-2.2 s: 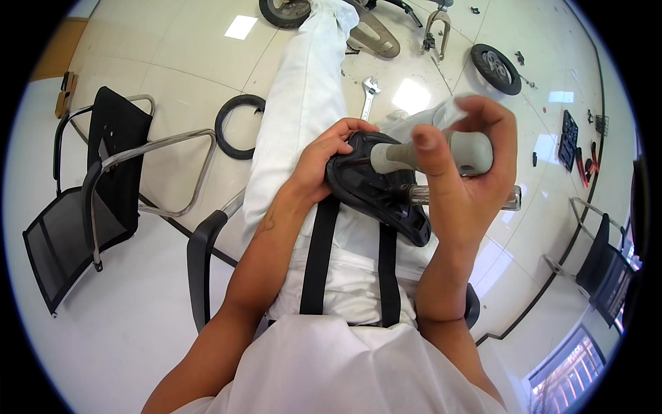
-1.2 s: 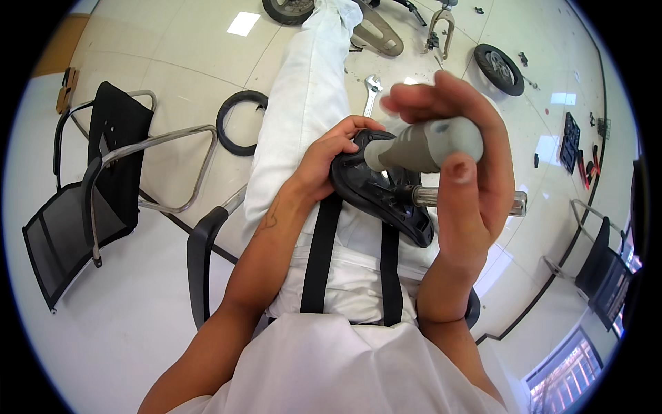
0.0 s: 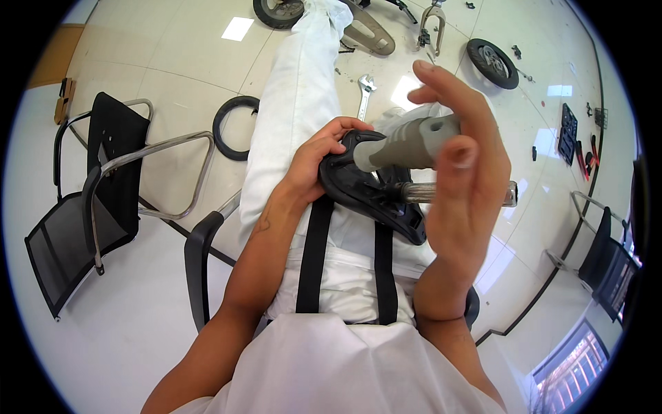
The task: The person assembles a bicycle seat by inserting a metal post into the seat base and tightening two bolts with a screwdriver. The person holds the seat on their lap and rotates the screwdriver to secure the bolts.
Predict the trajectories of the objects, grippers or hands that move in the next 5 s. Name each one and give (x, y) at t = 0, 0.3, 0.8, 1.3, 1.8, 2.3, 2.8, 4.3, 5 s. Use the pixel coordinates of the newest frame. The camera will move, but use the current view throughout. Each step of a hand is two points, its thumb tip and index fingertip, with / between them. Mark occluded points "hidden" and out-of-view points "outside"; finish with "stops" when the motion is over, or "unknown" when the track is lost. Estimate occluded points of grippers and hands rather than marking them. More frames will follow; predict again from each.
black bicycle seat with metal post: (374, 186) (373, 187) (375, 187) (374, 187) (373, 188) (375, 188) (366, 185) (342, 168) (331, 125)
gray-handled screwdriver: (389, 150) (375, 156) (372, 134) (380, 146) (385, 149) (393, 154) (371, 155) (304, 136) (338, 134)
left hand: (341, 150)/(365, 127) (341, 149)/(364, 127) (342, 150)/(364, 126) (341, 150)/(367, 127) (340, 151)/(365, 129) (344, 151)/(370, 129) (334, 147)/(358, 123) (316, 126)/(338, 103) (290, 125)/(279, 101)
right hand: (426, 138)/(430, 84) (407, 172)/(431, 118) (438, 129)/(435, 75) (437, 144)/(442, 88) (415, 125)/(450, 125) (449, 109)/(432, 96) (436, 84)/(422, 70) (331, 16)/(324, 78) (413, 30)/(383, 72)

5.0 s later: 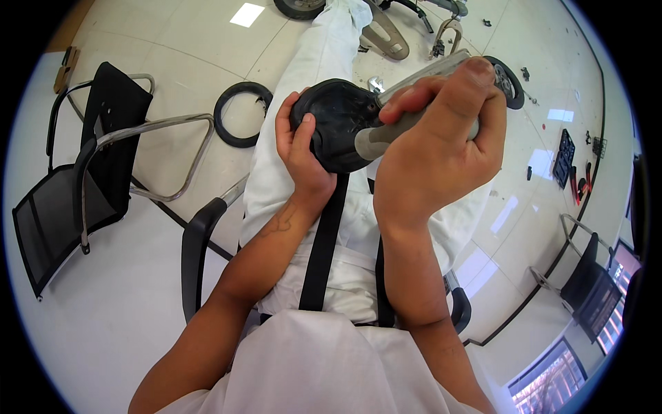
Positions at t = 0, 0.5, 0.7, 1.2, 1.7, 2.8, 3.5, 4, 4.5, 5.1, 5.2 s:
black bicycle seat with metal post: (352, 124) (368, 140) (364, 143) (362, 133) (362, 132) (364, 140) (370, 150) (363, 154) (373, 154) (374, 146) (374, 147)
gray-handled screwdriver: (385, 139) (373, 135) (370, 134) (389, 125) (386, 125) (397, 139) (388, 134) (364, 142) (394, 145) (417, 157) (417, 157)
left hand: (311, 119)/(300, 93) (339, 120)/(347, 92) (332, 118)/(339, 94) (324, 116)/(327, 93) (323, 114)/(326, 91) (331, 119)/(331, 93) (338, 122)/(346, 95) (343, 124)/(355, 102) (344, 125)/(352, 103) (348, 123)/(349, 96) (347, 122)/(349, 96)
right hand: (477, 58)/(436, 87) (431, 79)/(376, 58) (434, 61)/(381, 25) (464, 57)/(438, 42) (477, 82)/(424, 59) (489, 103)/(472, 73) (445, 106)/(430, 80) (390, 76)/(382, 35) (463, 78)/(470, 64) (514, 141)/(491, 147) (514, 147)/(494, 154)

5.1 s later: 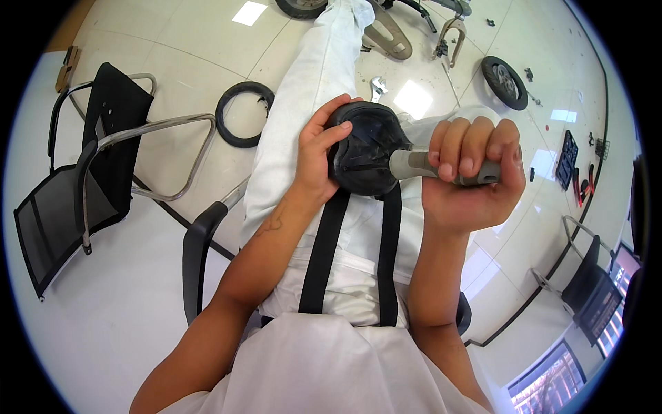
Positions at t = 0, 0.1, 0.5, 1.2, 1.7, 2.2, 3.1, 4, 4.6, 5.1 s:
black bicycle seat with metal post: (375, 150) (376, 151) (375, 148) (372, 168) (363, 173) (365, 183) (377, 169) (378, 169) (387, 163) (422, 155)
gray-handled screwdriver: (419, 165) (419, 165) (408, 178) (375, 185) (365, 185) (372, 171) (399, 178) (404, 184) (442, 312) (520, 233)
left hand: (350, 126)/(351, 98) (348, 126)/(351, 98) (340, 120)/(348, 97) (354, 129)/(374, 114) (361, 134)/(383, 123) (361, 132)/(385, 121) (362, 136)/(377, 119) (360, 138)/(375, 121) (352, 129)/(365, 110) (389, 105)/(404, 87)
right hand: (519, 150)/(495, 156) (519, 156)/(498, 163) (517, 204)/(487, 183) (475, 235)/(431, 226) (446, 231)/(409, 227) (424, 165)/(373, 152) (472, 153)/(448, 138) (475, 189)/(470, 153) outside/(483, 405) (543, 196)/(543, 177)

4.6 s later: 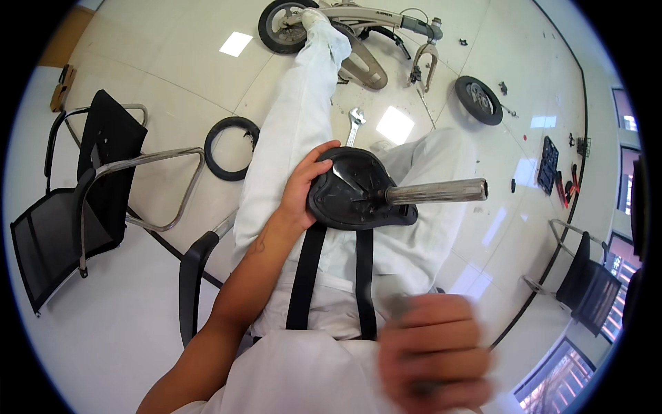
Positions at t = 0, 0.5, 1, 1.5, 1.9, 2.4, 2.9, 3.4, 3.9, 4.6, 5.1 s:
black bicycle seat with metal post: (364, 191) (390, 182) (417, 202) (399, 172) (395, 180) (388, 181) (374, 226) (376, 246) (388, 243) stops
gray-handled screwdriver: (399, 310) (487, 243) (494, 234) (494, 225) (493, 217) (492, 203) (472, 254) (486, 242) (470, 223) (469, 213) (469, 211)
left hand: (330, 162)/(342, 144) (359, 139)/(375, 121) (192, 61)/(183, 62) (118, 142)/(114, 150) (113, 158)/(111, 164) (117, 103)/(114, 105) (407, 126)/(406, 132) (413, 207)/(409, 213) (401, 186)/(401, 194) (393, 182)/(401, 181) (395, 187)/(402, 184)
right hand: outside/(449, 392) (505, 206)/(507, 189) (506, 195)/(502, 198) (500, 175)/(501, 173) (496, 204)/(502, 187) (451, 229)/(484, 205) (414, 284)/(443, 253) (513, 247)/(497, 219) (529, 212)/(515, 212) stops

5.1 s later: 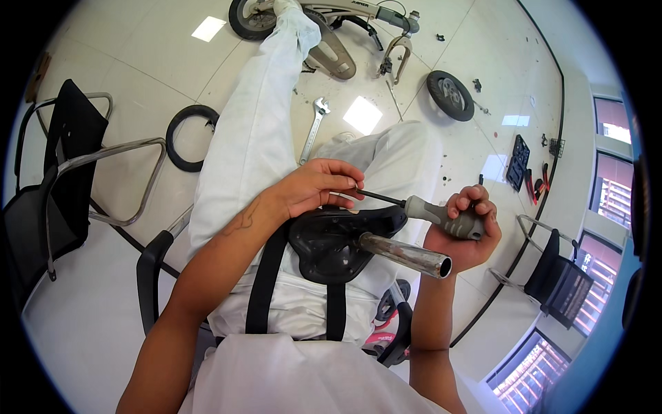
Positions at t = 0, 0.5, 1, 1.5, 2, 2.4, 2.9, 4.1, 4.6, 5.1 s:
black bicycle seat with metal post: (343, 241) (343, 241) (343, 241) (343, 241) (343, 241) (343, 241) (344, 202) (322, 149) stops
gray-handled screwdriver: (430, 212) (431, 210) (430, 210) (428, 209) (431, 202) (466, 238) (415, 247) (371, 229) (365, 229) (366, 227)
small metal screw: (356, 188) (357, 187) (357, 187) (357, 187) (360, 180) (362, 194) (319, 202) (322, 188) stops
left hand: (352, 183)/(360, 180) (352, 188)/(359, 185) (353, 185)/(360, 185) (354, 185)/(360, 185) (355, 176)/(366, 177) (358, 193)/(369, 193) (344, 173)/(348, 160) (315, 159)/(315, 128) stops
right hand: (494, 217)/(482, 213) (496, 217)/(483, 213) (496, 219)/(482, 214) (497, 218)/(476, 208) (486, 197)/(466, 198) (547, 258)/(522, 239) (516, 280)/(488, 253) (403, 242)/(403, 235) (396, 241)/(395, 234) (395, 241)/(395, 232)

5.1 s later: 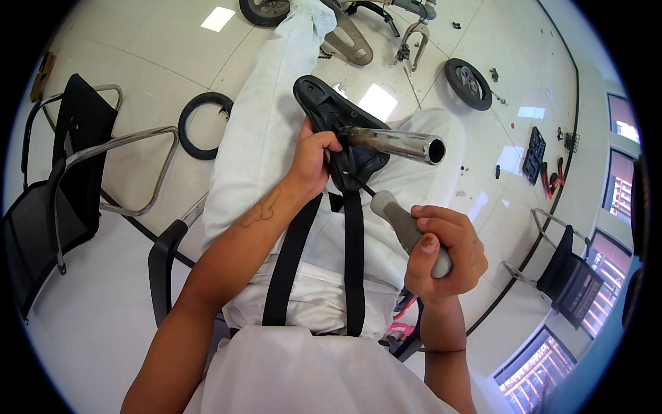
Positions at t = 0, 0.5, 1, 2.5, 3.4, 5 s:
black bicycle seat with metal post: (344, 134) (344, 133) (342, 133) (343, 135) (343, 135) (377, 193)
gray-handled screwdriver: (395, 215) (397, 207) (393, 213) (397, 210) (397, 208) (462, 243)
left hand: (336, 145)/(337, 112) (334, 145)/(336, 116) (334, 145)/(334, 112) (335, 145)/(337, 116) (335, 145)/(336, 117) (372, 169)/(380, 149)
right hand: (425, 231)/(426, 222) (397, 233)/(421, 214) (403, 230)/(416, 223) (416, 220)/(424, 217) (418, 218)/(426, 215) (508, 262)/(504, 231)

